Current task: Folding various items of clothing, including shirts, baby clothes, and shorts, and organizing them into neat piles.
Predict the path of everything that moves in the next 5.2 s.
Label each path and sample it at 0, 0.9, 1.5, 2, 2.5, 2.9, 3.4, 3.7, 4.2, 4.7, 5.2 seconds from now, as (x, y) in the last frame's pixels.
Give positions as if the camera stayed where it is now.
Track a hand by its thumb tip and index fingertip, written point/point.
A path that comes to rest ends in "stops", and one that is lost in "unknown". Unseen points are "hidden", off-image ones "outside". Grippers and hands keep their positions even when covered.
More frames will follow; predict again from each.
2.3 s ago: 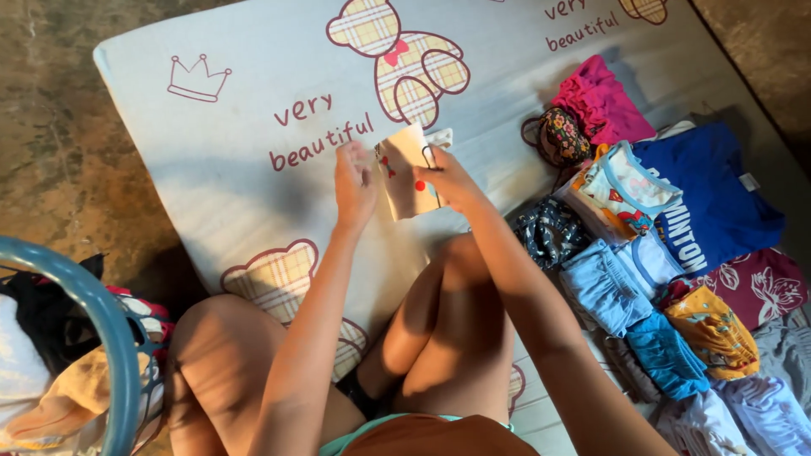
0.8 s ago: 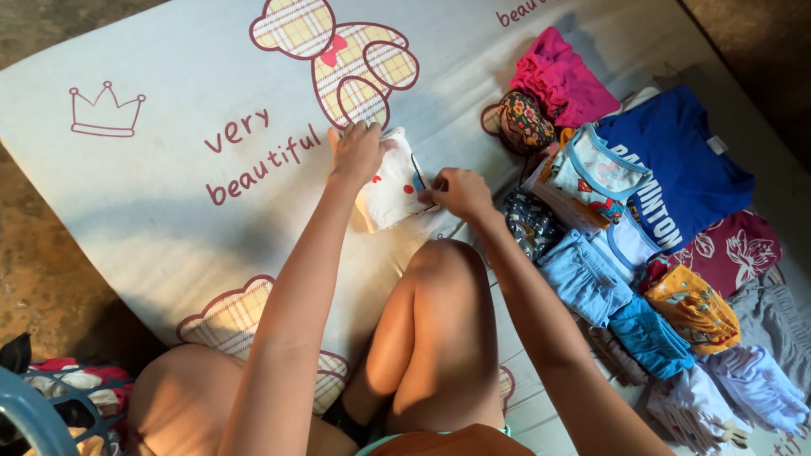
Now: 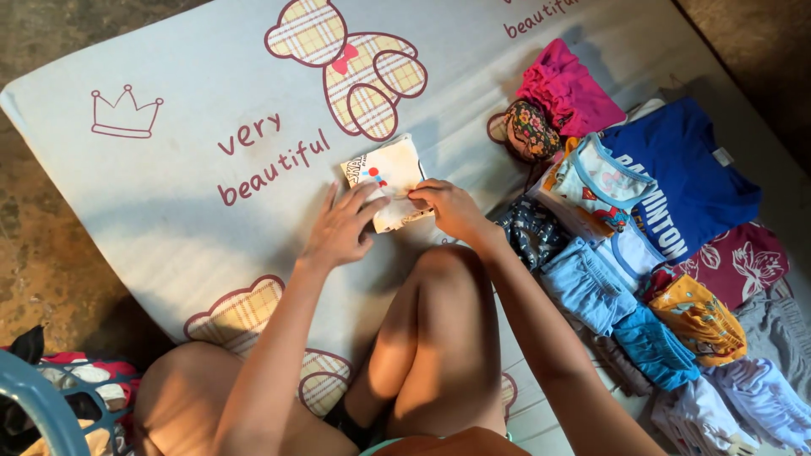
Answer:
cream baby tank top with print: (389, 181) (367, 238) (386, 300) (379, 315) (383, 322) (376, 324) (381, 316) (379, 313) (391, 335) (391, 337) (429, 310)
left hand: (366, 235)/(388, 195) (338, 269)/(347, 261) (336, 354)/(327, 294) (295, 335)/(308, 321) (314, 337)/(298, 319) (297, 341)/(291, 339) (286, 306)/(248, 284) (339, 358)/(323, 312) (357, 389)/(327, 319) (318, 336)/(329, 303) (392, 322)/(363, 279)
right hand: (437, 206)/(413, 196) (435, 272)/(409, 269) (406, 334)/(383, 310) (410, 343)/(385, 317) (409, 355)/(379, 319) (404, 351)/(383, 325) (406, 349)/(382, 320) (411, 369)/(393, 334) (408, 294)/(391, 303) (421, 299)/(396, 306) (480, 318)/(465, 294)

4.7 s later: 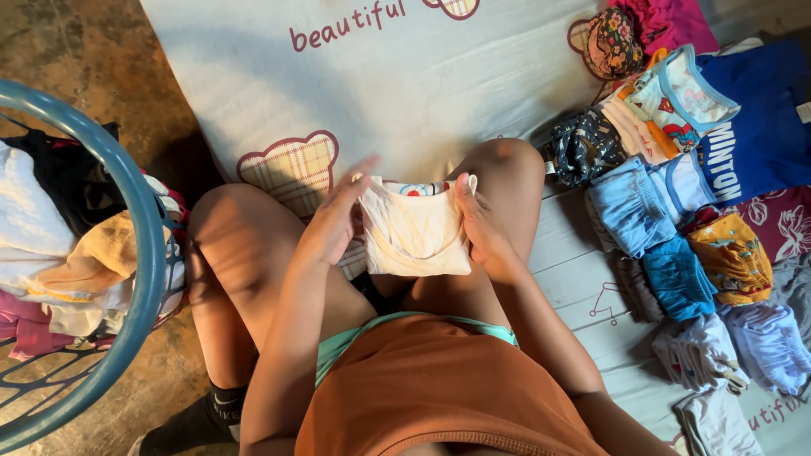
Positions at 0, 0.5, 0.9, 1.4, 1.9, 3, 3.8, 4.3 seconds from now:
cream baby tank top with print: (416, 229) (464, 210) (618, 172) (651, 145) (671, 103) (556, 112) (568, 88) (568, 88)
left hand: (366, 179)/(377, 161) (439, 181)/(418, 142) (617, 168)/(653, 123) (672, 123)/(696, 87) (687, 63)/(715, 36) (562, 90)/(591, 51) (462, 140)/(464, 112) outside
right hand: (466, 177)/(435, 189) (521, 200)/(510, 182) (688, 182)/(704, 169) (711, 150)/(757, 154) (775, 111)/outside (589, 141)/(606, 109) (481, 143)/(473, 116) (101, 362)/(69, 375)

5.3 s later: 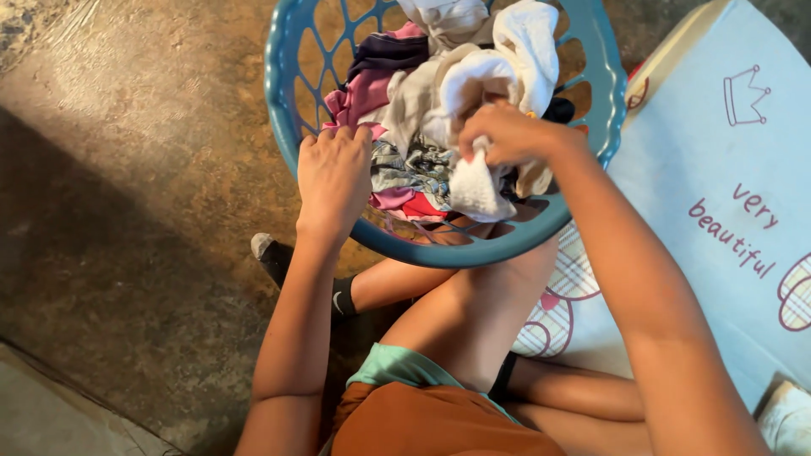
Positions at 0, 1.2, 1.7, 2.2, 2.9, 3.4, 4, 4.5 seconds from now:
white hooded baby jacket: (494, 95) (625, 222) (668, 264) (601, 239) (634, 224) outside (640, 234) (595, 260)
left hand: (357, 152)/(359, 146) (504, 162)/(532, 113) (743, 166)/outside (585, 232)/(615, 211) (672, 114)/(713, 96) unknown
right hand: (493, 161)/(475, 162) outside/(772, 270) outside (663, 296)/(734, 311) (794, 363)/(807, 352) outside (732, 346)/(717, 328) (740, 243)/(770, 223)

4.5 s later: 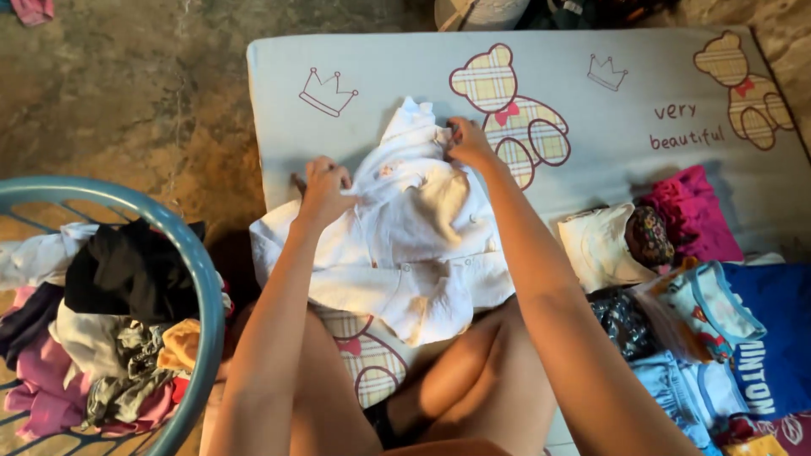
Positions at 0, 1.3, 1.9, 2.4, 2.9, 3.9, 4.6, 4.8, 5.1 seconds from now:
white hooded baby jacket: (405, 234) (398, 234) (408, 203) (398, 186) (406, 193) (403, 208) (403, 202) (402, 206) (403, 211)
left hand: (355, 197)/(340, 181) (373, 182)/(364, 140) (356, 138)/(359, 102) (381, 214)/(367, 193) (353, 217)/(347, 213) (411, 321)/(426, 314) (292, 246)/(280, 228) (286, 266)/(253, 242) (302, 239)/(281, 229)
right hand: (454, 146)/(453, 118) (479, 170)/(477, 163) (490, 131)/(503, 115) (486, 206)/(499, 196) (501, 169)/(508, 162) (494, 215)/(500, 195) (500, 209)/(517, 206) (501, 212)/(517, 211) (495, 199)/(508, 209)

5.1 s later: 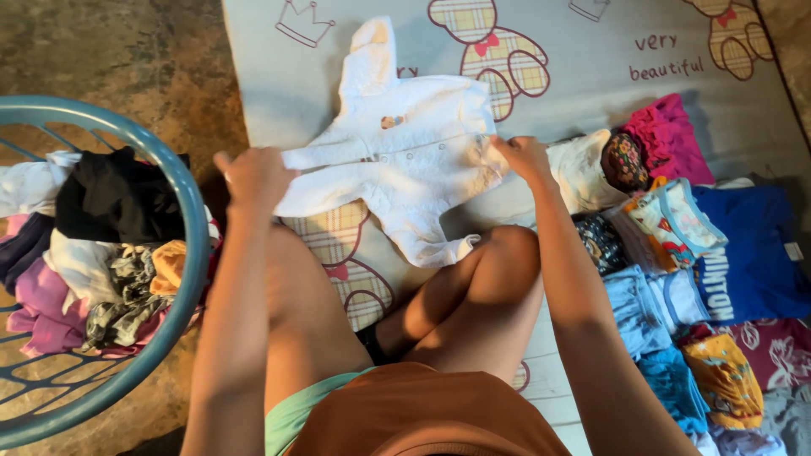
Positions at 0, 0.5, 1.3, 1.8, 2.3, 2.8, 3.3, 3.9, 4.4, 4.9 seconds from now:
white hooded baby jacket: (397, 152) (401, 144) (402, 141) (403, 145) (404, 149) (390, 145) (392, 135) (396, 130) stops
left hand: (298, 176)/(278, 165) (372, 162)/(372, 148) (367, 140)/(376, 139) (382, 158)/(381, 146) (401, 179)/(405, 145) (379, 215)/(397, 194) (374, 177)/(374, 165) (355, 149)/(356, 148) stops
right hand: (487, 144)/(500, 155) (488, 129)/(491, 126) (472, 111)/(482, 113) (483, 116)/(496, 114) (480, 131)/(496, 129) (485, 186)/(478, 148) (478, 170)/(472, 156) (490, 136)/(493, 117) (481, 121)/(491, 110) (405, 199)/(401, 177)

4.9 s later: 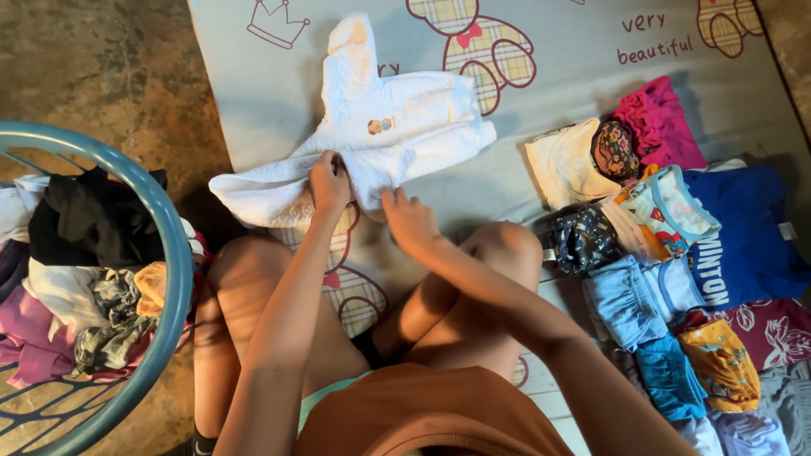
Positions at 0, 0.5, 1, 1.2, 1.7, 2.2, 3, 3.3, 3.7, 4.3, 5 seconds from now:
white hooded baby jacket: (378, 142) (374, 142) (374, 146) (373, 145) (376, 145) (374, 143) (368, 143) (367, 141) (366, 140) (368, 143) (368, 156)
left hand: (340, 161)/(339, 161) (365, 179)/(354, 167) (365, 173)/(355, 166) (362, 174)/(352, 164) (370, 186)/(369, 175) (370, 185)/(373, 165) (375, 162)/(356, 127) (391, 181)/(396, 162) (387, 182)/(390, 150) (376, 190)/(394, 160) (376, 185)/(370, 152)
right hand: (397, 214)/(391, 193) (469, 141)/(452, 126) (413, 102)/(407, 69) (433, 116)/(437, 74) (449, 137)/(473, 117) (462, 131)/(484, 120) (414, 77)/(422, 65) (384, 66)/(390, 48) (425, 100)/(426, 72) (464, 135)/(476, 111) (460, 135)/(488, 105)

